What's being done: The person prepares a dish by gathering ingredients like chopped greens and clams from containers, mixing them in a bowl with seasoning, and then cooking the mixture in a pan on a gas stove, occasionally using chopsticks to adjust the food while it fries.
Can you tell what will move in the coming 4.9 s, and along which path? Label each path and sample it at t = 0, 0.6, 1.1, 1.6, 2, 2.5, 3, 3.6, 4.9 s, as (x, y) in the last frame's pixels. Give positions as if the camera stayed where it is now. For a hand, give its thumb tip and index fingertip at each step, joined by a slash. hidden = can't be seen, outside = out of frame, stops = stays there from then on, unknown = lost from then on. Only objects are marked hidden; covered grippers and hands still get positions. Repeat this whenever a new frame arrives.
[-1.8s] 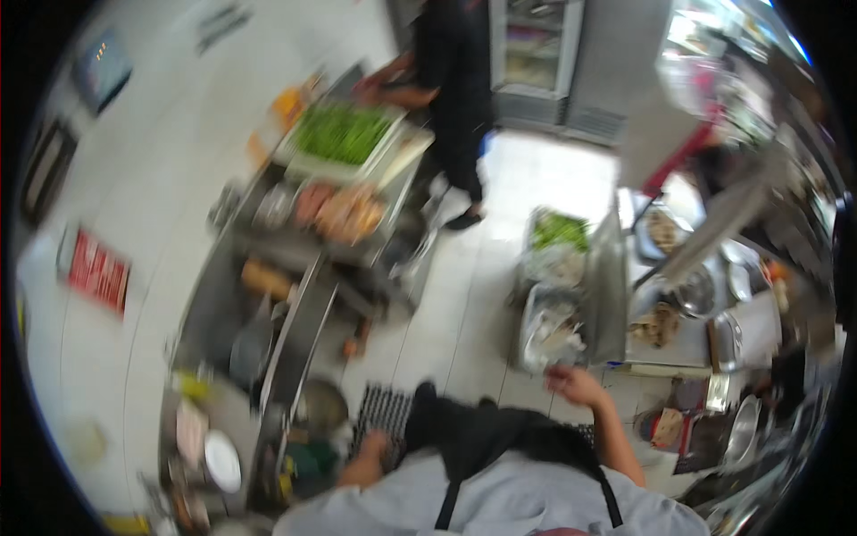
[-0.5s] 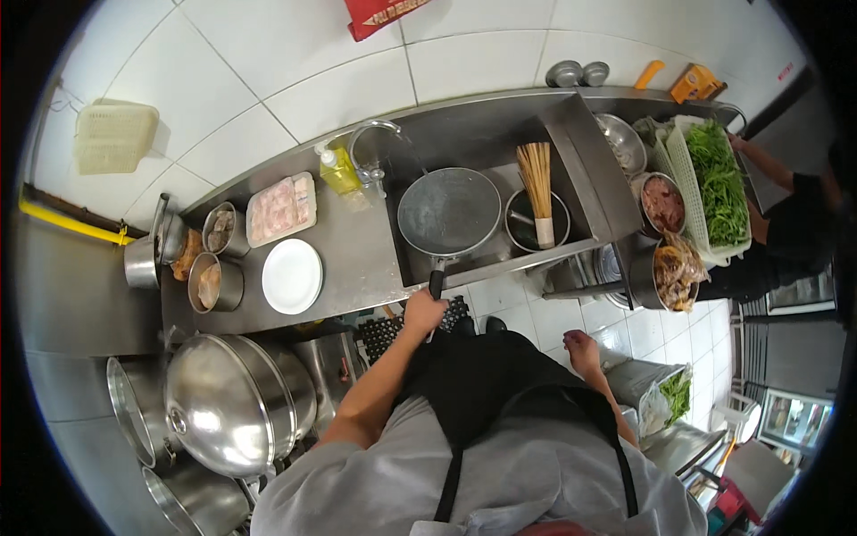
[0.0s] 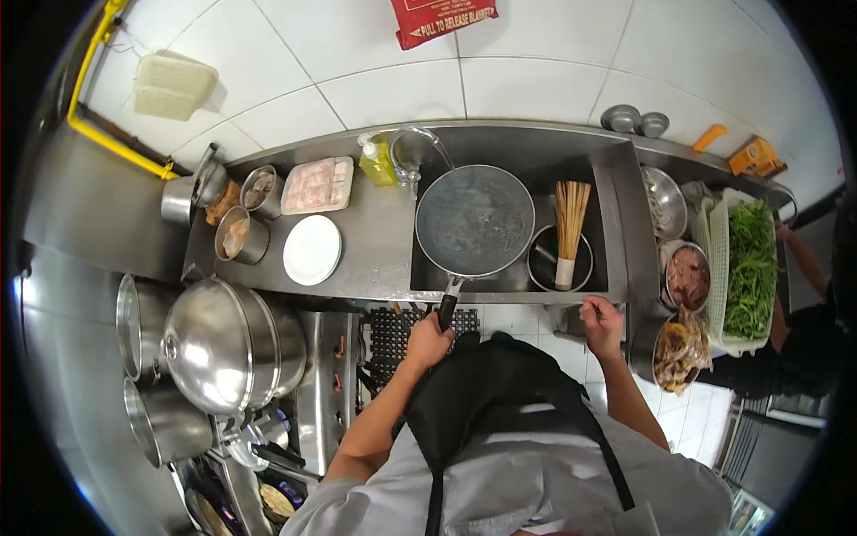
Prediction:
large gray frying pan: (474, 221) (474, 241) (337, 468) outside outside outside outside outside outside
metal faucet handle: (408, 180) (408, 180) (408, 180) (408, 189) (388, 220) hidden hidden hidden hidden
left hand: (451, 331)/(440, 327) (466, 348)/(452, 349) (445, 483)/(435, 487) outside outside outside outside outside (365, 529)/(364, 518)
right hand: (587, 304)/(586, 300) (575, 241)/(571, 239) (430, 187)/(433, 194) (409, 161)/(413, 156) (440, 396)/(438, 393) (354, 439)/(357, 431) (428, 424)/(433, 424) (370, 484)/(372, 479) (328, 500)/(330, 491)

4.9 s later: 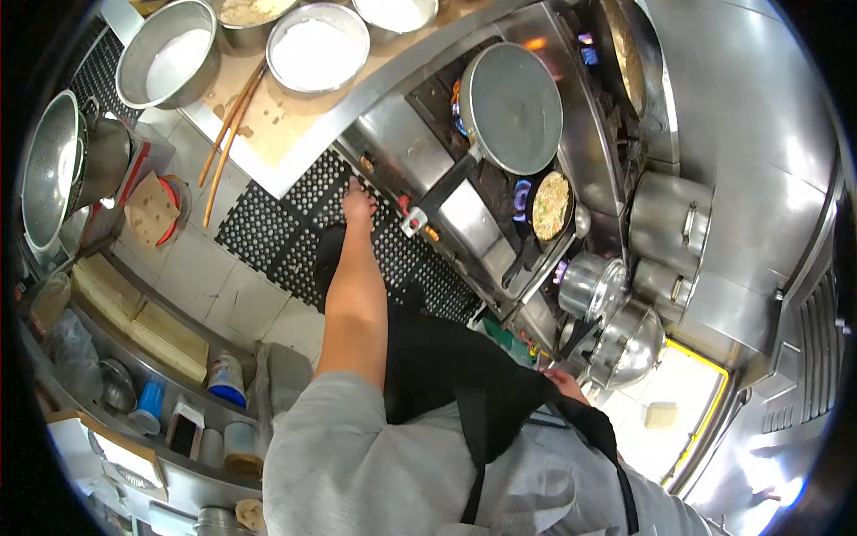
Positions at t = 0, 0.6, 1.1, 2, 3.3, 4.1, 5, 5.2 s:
left hand: (355, 180)/(367, 186) (396, 212)/(409, 219) (385, 211)/(395, 215) (404, 204)/(406, 207) (410, 204)/(409, 202) (409, 205)/(408, 203) (412, 210)/(411, 204) (413, 212)/(414, 206)
right hand: (547, 379)/(543, 375) (538, 386)/(536, 379) (526, 383)/(522, 377) (541, 391)/(539, 385) stops

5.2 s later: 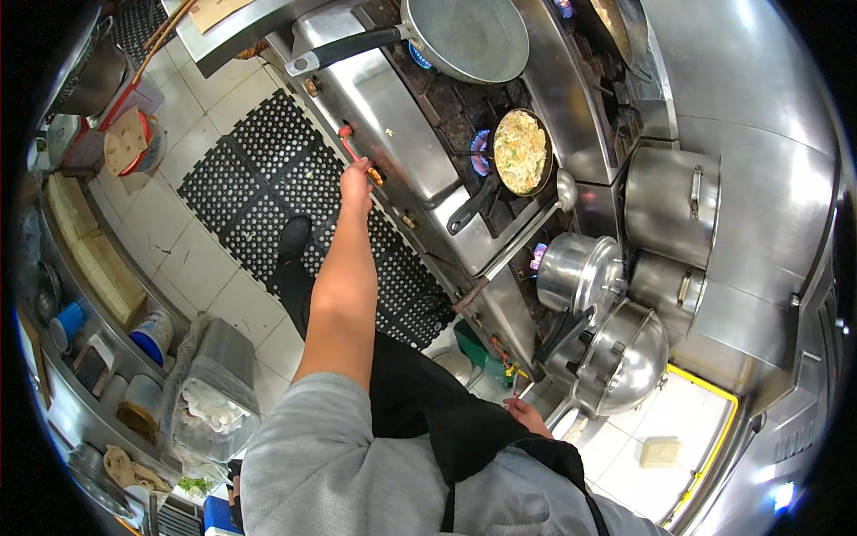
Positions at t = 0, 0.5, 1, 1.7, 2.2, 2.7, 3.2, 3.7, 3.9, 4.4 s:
beige cloth rag: (131, 470) (131, 470) (131, 470) (131, 470) (131, 470) (131, 470) (131, 470) (112, 466) (119, 452) (288, 28)
left hand: (363, 159)/(368, 158) (361, 161)/(367, 158) (363, 161)/(369, 158) (373, 171)/(376, 169) (378, 169)/(375, 171) (360, 173)/(347, 172) (306, 162)/(303, 161) (116, 443)/(113, 452) (116, 431)/(111, 431) (279, 63)/(276, 37)
right hand: (506, 409)/(503, 403) (507, 406)/(505, 399) (507, 406)/(505, 399) (507, 401)/(504, 396) (506, 404)/(504, 398) (505, 402)/(502, 396) (488, 384)/(485, 378) (452, 337)/(448, 335) (440, 325)/(436, 325) (438, 402)/(433, 400)

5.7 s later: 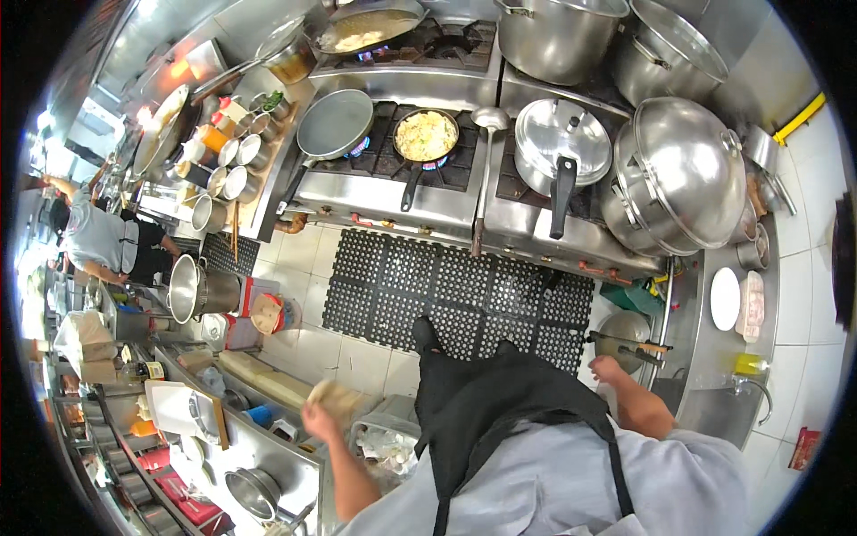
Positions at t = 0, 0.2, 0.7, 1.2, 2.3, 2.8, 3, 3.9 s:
small black pan with omelette: (426, 137) (426, 137) (426, 137) (426, 137) (444, 145) (443, 145) (439, 142) (411, 139)
beige cloth rag: (335, 399) (280, 460) (276, 468) (280, 482) stops
left hand: (315, 403)/(308, 400) (280, 464)/(269, 466) (282, 461)/(267, 469) (271, 287)/(276, 285) (247, 343)/(248, 348) (240, 307)/(241, 308) (242, 316)/(244, 317) (163, 171)/(171, 156)
right hand: (592, 376)/(590, 370) (555, 343)/(553, 340) (475, 261)/(484, 257) (420, 266)/(423, 267) (414, 207)/(428, 209) (419, 206)/(428, 208) (417, 204)/(426, 206) (215, 204)/(207, 188)

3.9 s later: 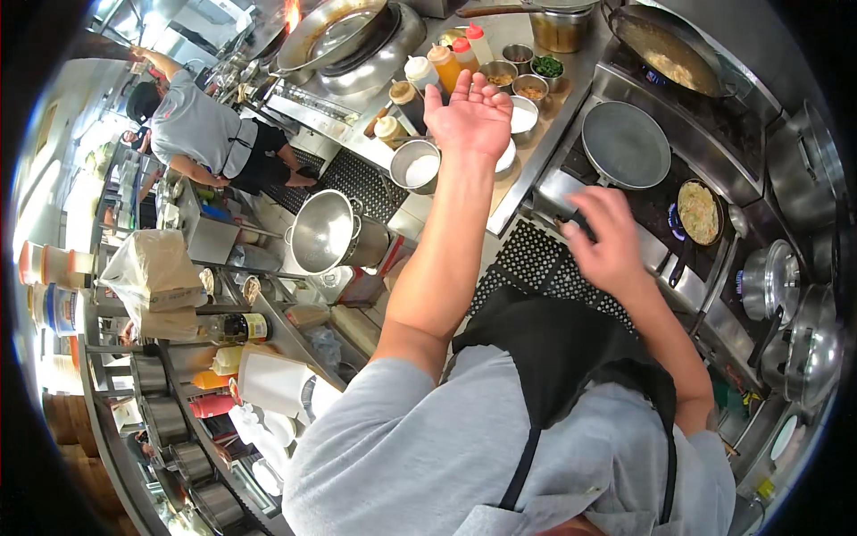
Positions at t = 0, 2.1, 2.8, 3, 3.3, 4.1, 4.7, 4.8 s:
steel bowl of clams: hidden hidden outside outside outside (316, 501) (376, 482) (387, 469)

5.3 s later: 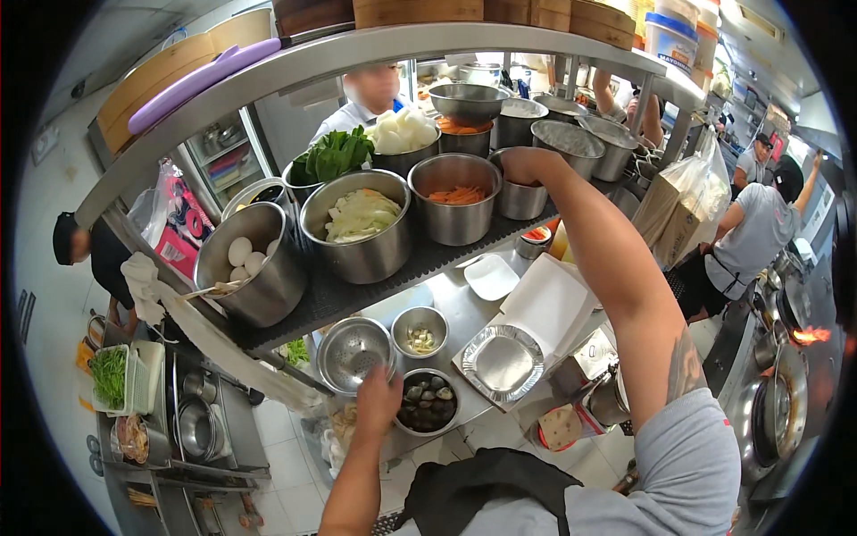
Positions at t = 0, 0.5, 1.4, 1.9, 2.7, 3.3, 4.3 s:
small steel bowl of chopped aromatics: (419, 332) (419, 333) (465, 329) (560, 453) outside outside outside
handful of chopped greens: hidden (520, 166) (529, 309) (558, 459) outside outside outside
left hand: (398, 378)/(385, 371) (401, 325)/(398, 320) (431, 324)/(431, 318) (534, 441)/(533, 434) (693, 483)/(687, 486) (685, 497)/(678, 498) (688, 489)/(680, 492)
right hand: (504, 178)/(498, 175) (521, 163)/(517, 159) (533, 315)/(530, 300) (559, 477)/(570, 466) outside outside outside

